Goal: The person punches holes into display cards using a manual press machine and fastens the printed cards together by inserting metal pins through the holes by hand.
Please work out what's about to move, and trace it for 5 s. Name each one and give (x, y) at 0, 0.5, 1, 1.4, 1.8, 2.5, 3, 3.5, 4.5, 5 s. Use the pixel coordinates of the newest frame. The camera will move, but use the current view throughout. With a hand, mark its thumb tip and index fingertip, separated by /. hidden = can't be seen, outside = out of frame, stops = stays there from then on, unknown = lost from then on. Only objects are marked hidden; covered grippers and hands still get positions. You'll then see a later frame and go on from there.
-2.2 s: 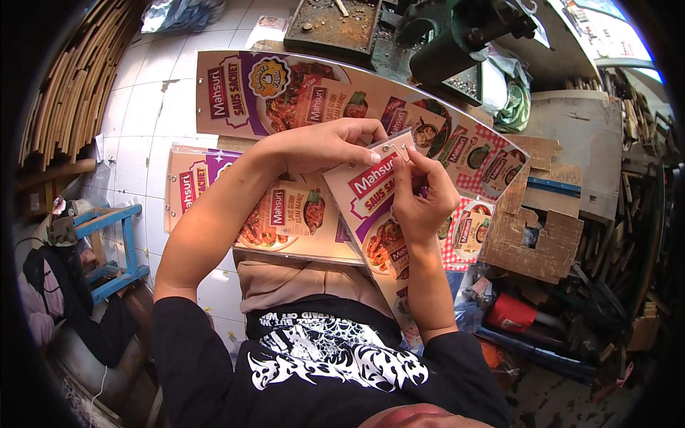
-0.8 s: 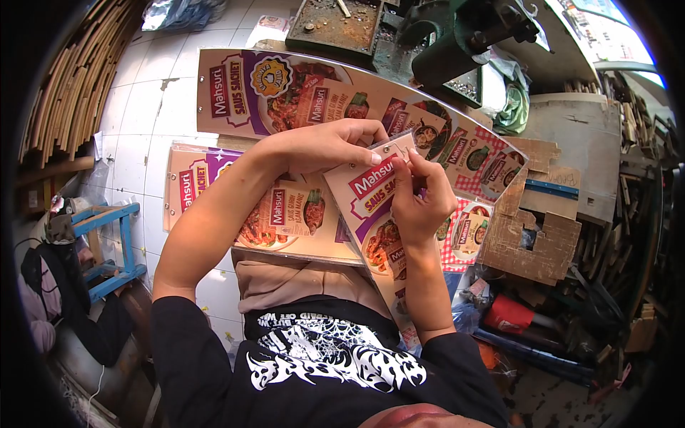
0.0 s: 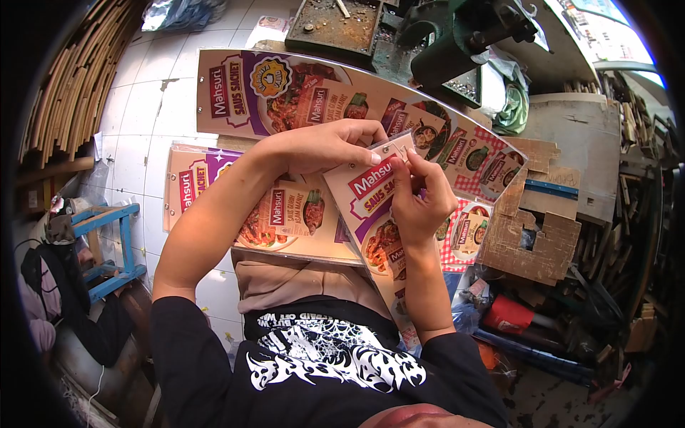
left hand: (383, 161)/(388, 158) (383, 161)/(388, 156) (385, 154)/(382, 145) (384, 153)/(379, 155) (383, 139)/(378, 142) (378, 157)/(389, 156) (381, 158)/(398, 157) stops
right hand: (396, 159)/(409, 156) (394, 160)/(409, 156) (392, 163)/(407, 156) (395, 165)/(409, 157) (404, 161)/(419, 157) (396, 163)/(407, 146) (395, 162)/(403, 149) (395, 168)/(392, 154) (399, 165)/(404, 147) (398, 167)/(398, 149)

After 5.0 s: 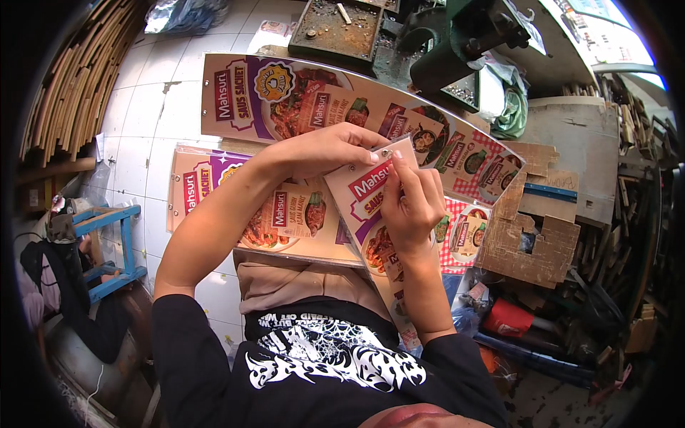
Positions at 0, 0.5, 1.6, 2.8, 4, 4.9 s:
left hand: (382, 161)/(397, 157) (381, 162)/(396, 160) (381, 164)/(395, 153) (381, 159)/(382, 156) stops

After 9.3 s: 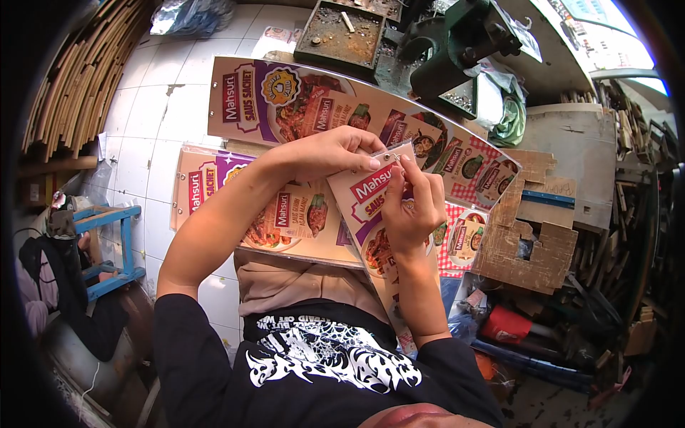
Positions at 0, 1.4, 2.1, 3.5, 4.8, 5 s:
right hand: (399, 169)/(405, 159) (397, 168)/(399, 158) (397, 167)/(399, 162) (395, 170)/(397, 154) (399, 176)/(390, 155) (396, 174)/(391, 158)

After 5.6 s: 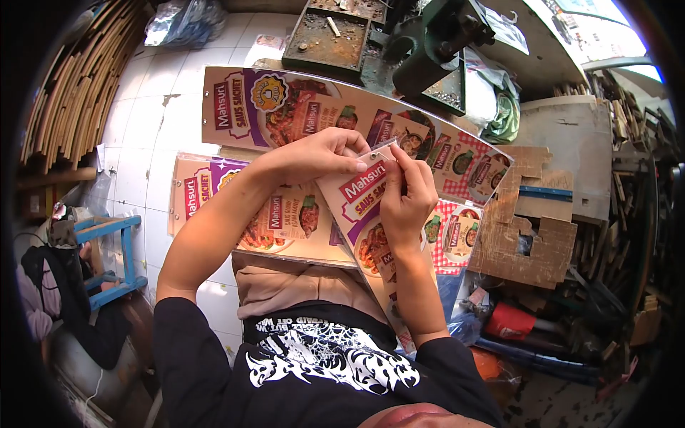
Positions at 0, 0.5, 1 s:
right hand: (390, 162)/(394, 146) (390, 164)/(396, 155) (382, 168)/(382, 166)

